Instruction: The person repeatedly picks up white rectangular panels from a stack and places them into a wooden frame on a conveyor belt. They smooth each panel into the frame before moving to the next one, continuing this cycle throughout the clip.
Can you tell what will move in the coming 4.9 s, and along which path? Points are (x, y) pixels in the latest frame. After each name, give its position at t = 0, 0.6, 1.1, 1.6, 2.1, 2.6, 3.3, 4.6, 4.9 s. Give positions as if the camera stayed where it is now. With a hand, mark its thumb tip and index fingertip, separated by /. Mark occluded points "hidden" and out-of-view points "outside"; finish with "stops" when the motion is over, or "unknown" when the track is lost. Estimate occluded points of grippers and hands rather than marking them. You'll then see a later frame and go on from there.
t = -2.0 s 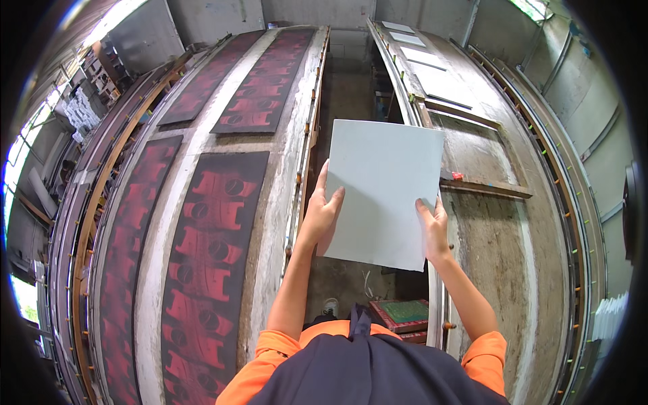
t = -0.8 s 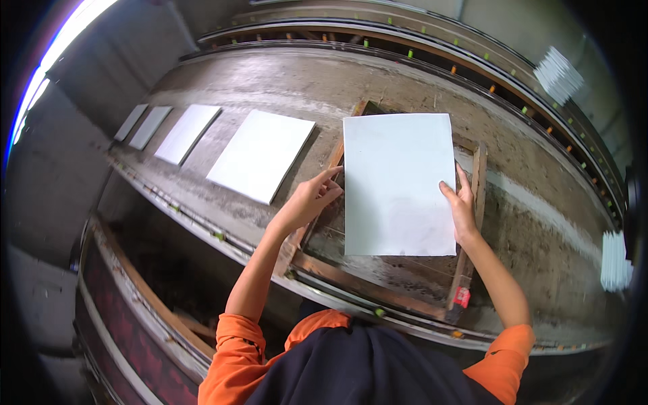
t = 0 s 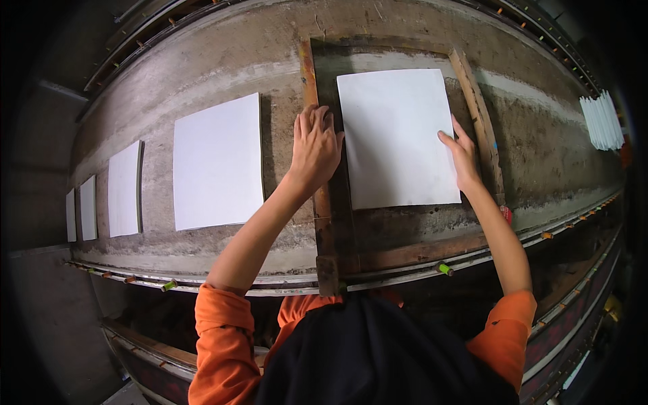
left hand: (341, 136)/(330, 116) (348, 142)/(336, 128) (347, 148)/(338, 131) (343, 149)/(338, 134) (340, 149)/(336, 136) (367, 160)/(344, 129) (387, 138)/(354, 103) (380, 124)/(377, 96) (382, 98)/(356, 71)
right hand: (440, 133)/(447, 117) (435, 136)/(444, 121) (433, 135)/(441, 120) (425, 135)/(441, 117) (422, 138)/(440, 120) (422, 136)/(442, 118) (403, 132)/(415, 104) (395, 125)/(388, 101) (388, 91)/(385, 70)

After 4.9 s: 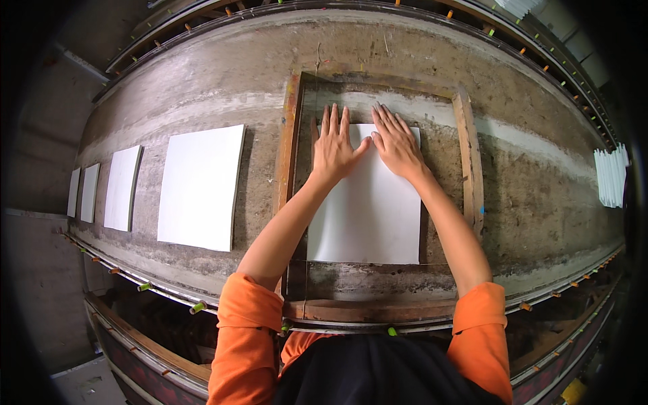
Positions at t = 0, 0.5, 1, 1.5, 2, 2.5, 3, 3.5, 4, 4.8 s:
wooden frame with red tag: (379, 190) (379, 190) (379, 190) (379, 190) (385, 184) (496, 178) (498, 197) (504, 199) (509, 203) (521, 201)
left hand: (368, 139)/(345, 107) (362, 174)/(327, 140) (366, 229)/(354, 181) (329, 210)/(306, 174) (293, 184)/(276, 177) (429, 184)/(402, 150) (441, 203)/(423, 183) (446, 198)/(435, 178) (453, 207)/(445, 186) (566, 254)/(578, 234)
right hand: (376, 132)/(377, 108) (395, 147)/(417, 129) (386, 200)/(409, 169) (453, 215)/(472, 189) (466, 200)/(491, 162) (539, 191)/(560, 169) (533, 200)/(548, 180) (540, 209)/(547, 190) (544, 215)/(549, 198) (581, 259)/(588, 247)

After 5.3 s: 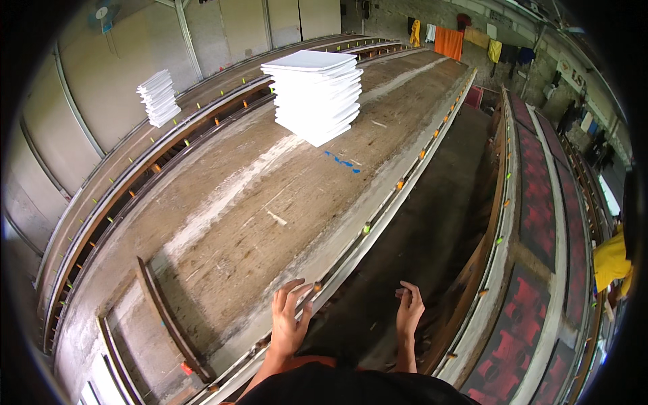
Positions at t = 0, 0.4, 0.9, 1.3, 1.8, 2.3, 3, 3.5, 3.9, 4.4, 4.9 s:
white rectangular panel: (310, 61) (310, 61) (310, 61) (310, 61) (311, 63) (316, 39) (261, 333) (211, 404) (163, 353) (135, 340) (141, 332)
left hand: (309, 304)/(309, 288) (315, 258)/(312, 245) (330, 194)/(322, 179) (351, 107)/(339, 92) (314, 79)/(296, 75) (331, 69)/(304, 72) (346, 345)/(327, 364) outside (200, 403)/outside (150, 388)/(133, 383) (133, 383)/(121, 371)
right hand: (408, 290)/(403, 284) (412, 223)/(405, 216) (412, 116)/(406, 113) (378, 65)/(373, 60) (342, 61)/(339, 55) (359, 50)/(355, 38) (326, 292)/(303, 298) (222, 312)/(223, 334) (171, 317)/(162, 309) (148, 316)/(146, 305) (144, 327)/(143, 304)

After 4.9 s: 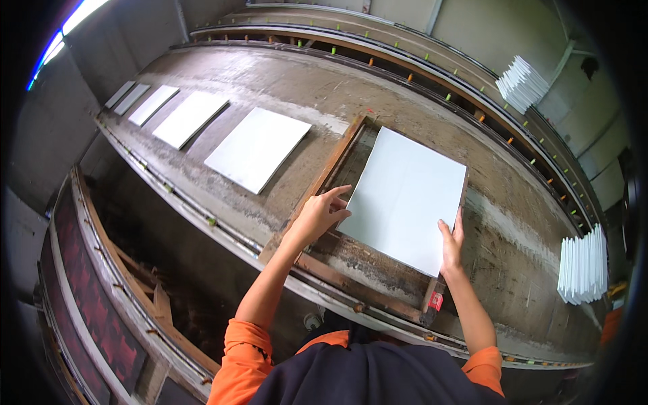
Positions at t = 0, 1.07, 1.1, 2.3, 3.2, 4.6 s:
white rectangular panel: (406, 199) (388, 211) (388, 210) (383, 209) (378, 206) (378, 211)
left hand: (349, 215)/(351, 188) (347, 193)/(349, 170) (347, 193)/(349, 170) (341, 200)/(350, 180) (348, 212)/(346, 181) (398, 177)/(397, 157)
right hand: (440, 221)/(455, 207) (420, 228)/(437, 219) (420, 228)/(437, 218) (413, 224)/(432, 215) (407, 225)/(425, 217) (401, 181)/(405, 164)

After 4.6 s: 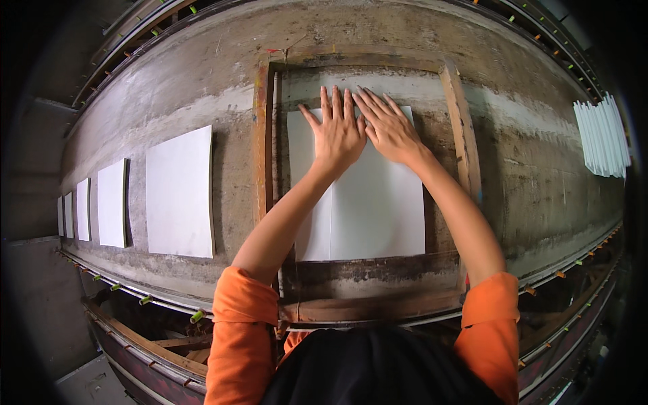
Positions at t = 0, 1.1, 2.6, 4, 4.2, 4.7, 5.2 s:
wooden frame with red tag: (367, 182) (367, 182) (373, 175) (498, 171) (505, 178) (509, 186) (510, 187)
left hand: (361, 118)/(344, 91) (360, 177)/(313, 137) (293, 213)/(258, 190) (430, 194)/(412, 175) (435, 203)/(422, 183) (448, 211)/(437, 192) (485, 226)/(483, 204)
right hand: (367, 121)/(361, 94) (384, 166)/(399, 133) (459, 201)/(490, 177) (536, 187)/(548, 174) (539, 195)/(550, 180) (540, 199)/(552, 184) (554, 215)/(556, 198)

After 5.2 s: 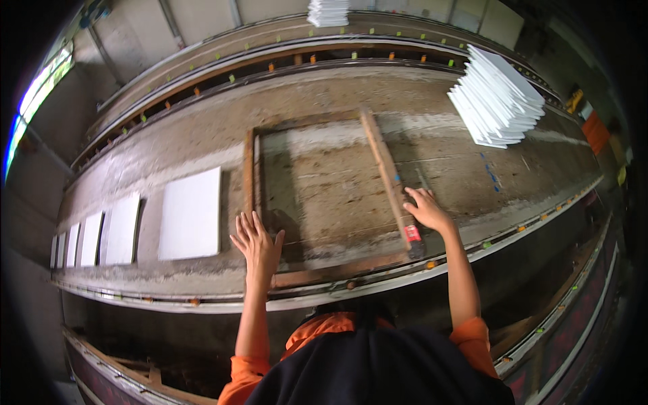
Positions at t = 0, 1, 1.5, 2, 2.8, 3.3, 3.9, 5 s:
white rectangular panel: (508, 74) (508, 74) (508, 74) (506, 74) (516, 98) (432, 212) (341, 243) (330, 188)
left hand: (279, 234)/(251, 212) (505, 195)/(507, 188) (527, 143)/(524, 133) (501, 86)/(484, 81) (511, 132)/(497, 121) (421, 287)/(393, 295) (312, 303)/(278, 314) (263, 209)/(260, 198)
right hand: (406, 206)/(409, 189) (549, 207)/(548, 202) (557, 130)/(556, 124) (530, 91)/(527, 86) (533, 111)/(529, 97) (449, 160)/(442, 133) (375, 186)/(371, 166) (351, 146)/(364, 146)

